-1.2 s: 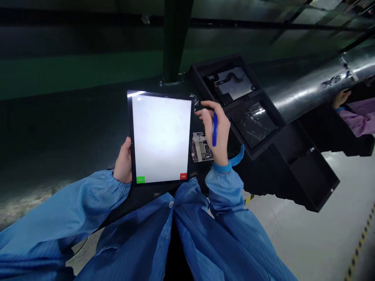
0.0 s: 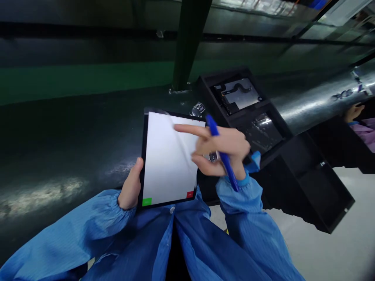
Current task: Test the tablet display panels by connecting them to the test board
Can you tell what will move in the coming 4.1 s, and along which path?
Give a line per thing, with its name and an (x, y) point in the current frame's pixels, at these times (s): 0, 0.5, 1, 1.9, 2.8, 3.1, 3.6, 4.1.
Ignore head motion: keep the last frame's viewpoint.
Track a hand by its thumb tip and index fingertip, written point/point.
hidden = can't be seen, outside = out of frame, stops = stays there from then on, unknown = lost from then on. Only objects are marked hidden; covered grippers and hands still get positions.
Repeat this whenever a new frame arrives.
tablet display panel with protective film: (171, 158) (170, 158) (167, 157) (169, 157) (168, 151) (167, 151) (157, 153) (151, 153)
blue pen: (222, 153) (208, 123) (205, 118) (201, 117) (195, 141) (182, 167) (221, 151) (218, 152)
left hand: (143, 153)/(158, 157) (140, 151)/(156, 152) (137, 149)/(152, 149) (144, 144)/(158, 146) (138, 145)/(154, 143) (138, 146)/(154, 145) (124, 151)/(139, 143) (123, 150)/(131, 143)
right hand: (188, 152)/(194, 163) (179, 147)/(184, 97) (188, 117)/(189, 84) (191, 107)/(185, 100) (176, 149)/(176, 122) (166, 165)/(163, 157) (214, 142)/(211, 141) (212, 145)/(208, 144)

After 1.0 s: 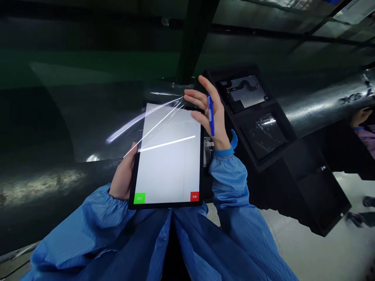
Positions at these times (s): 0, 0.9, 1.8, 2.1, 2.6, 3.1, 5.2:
tablet display panel with protective film: (168, 155) (170, 155) (169, 148) (168, 149) (157, 149) (151, 149) hidden
blue pen: (210, 115) (205, 114) (198, 139) (182, 165) (223, 150) (220, 151) (206, 117)
left hand: (136, 144)/(152, 145) (144, 139)/(158, 142) (138, 140)/(155, 139) (138, 141)/(154, 140) (124, 146)/(139, 138) (122, 145)/(131, 137) unknown
right hand: (192, 113)/(195, 78) (196, 103)/(189, 95) (178, 147)/(179, 118) (166, 162)/(163, 154) (217, 140)/(213, 140) (214, 143)/(210, 143) (200, 113)/(201, 104)

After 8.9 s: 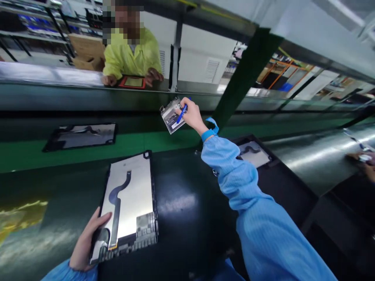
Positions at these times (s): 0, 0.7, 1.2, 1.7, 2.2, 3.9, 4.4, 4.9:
tablet display panel with protective film: (128, 205) (135, 204) (143, 203) (154, 201) (154, 196) (189, 198) stops
blue pen: (182, 114) (217, 190) (189, 149) (167, 94) hidden hidden hidden hidden
test circuit board: (174, 116) (200, 196) (210, 205) stops
left hand: (115, 209)/(112, 201) (124, 214)/(118, 208) (135, 212)/(130, 197) (143, 200)/(138, 191) (146, 201)/(142, 193) unknown
right hand: (175, 111)/(184, 110) (204, 192)/(215, 188) (193, 143)/(188, 142) (165, 102)/(169, 109) (187, 104)/(186, 109) (254, 274)/(213, 244) unknown

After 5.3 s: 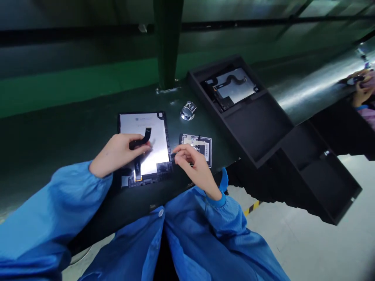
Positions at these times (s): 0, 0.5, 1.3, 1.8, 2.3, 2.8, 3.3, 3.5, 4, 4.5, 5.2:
tablet display panel with protective film: (144, 148) (144, 148) (144, 148) (144, 148) (144, 148) (144, 148) (144, 148) (147, 149) (190, 140) (133, 150) (134, 150)
left hand: (149, 147)/(146, 146) (175, 172)/(174, 164) (174, 153)/(174, 151) (174, 153)/(176, 151) (174, 153)/(176, 152) (176, 152)/(176, 152) (121, 168)/(109, 153) (115, 155)/(118, 152) (133, 148)/(146, 145) (102, 145)/(124, 142) (101, 145)/(121, 143)
right hand: (174, 157)/(172, 151) (177, 167)/(178, 166) (190, 153)/(187, 143) (190, 153)/(186, 143) (190, 153)/(186, 144) (179, 148)/(184, 137) (159, 186)/(160, 150) (160, 183)/(161, 149) (198, 145)/(190, 134) (204, 143)/(198, 142) (205, 143)/(200, 144)

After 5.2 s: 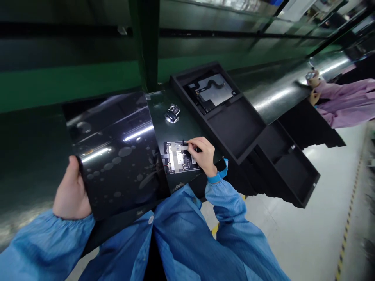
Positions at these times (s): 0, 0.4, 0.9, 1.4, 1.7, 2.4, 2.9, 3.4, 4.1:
tablet display panel with protective film: (117, 155) (124, 156) (122, 155) (133, 160) (133, 166) (127, 159) (136, 165) (132, 168) (133, 170)
left hand: (77, 151)/(102, 148) (84, 155)/(109, 148) (82, 157)/(105, 148) (92, 159)/(113, 155) (91, 169)/(108, 162) (77, 165)/(99, 160) (101, 161)/(119, 153) (95, 160)/(119, 159) (95, 159)/(121, 156)
right hand: (191, 143)/(186, 145) (158, 171)/(159, 137) (150, 170)/(159, 138) (167, 114)/(169, 118) (186, 123)/(185, 125) (174, 182)/(178, 182) (122, 110)/(123, 114) (138, 124)/(129, 104) (149, 104)/(134, 102)

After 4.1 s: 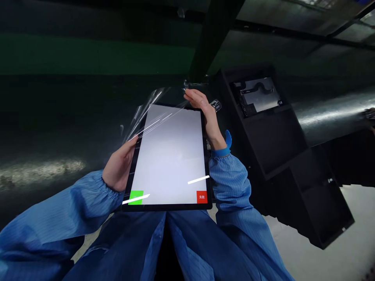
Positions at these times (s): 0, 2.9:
tablet display panel with protective film: (170, 157) (160, 147)
left hand: (138, 137)/(158, 139) (128, 137)/(144, 135)
right hand: (204, 97)/(184, 91) (216, 146)/(211, 147)

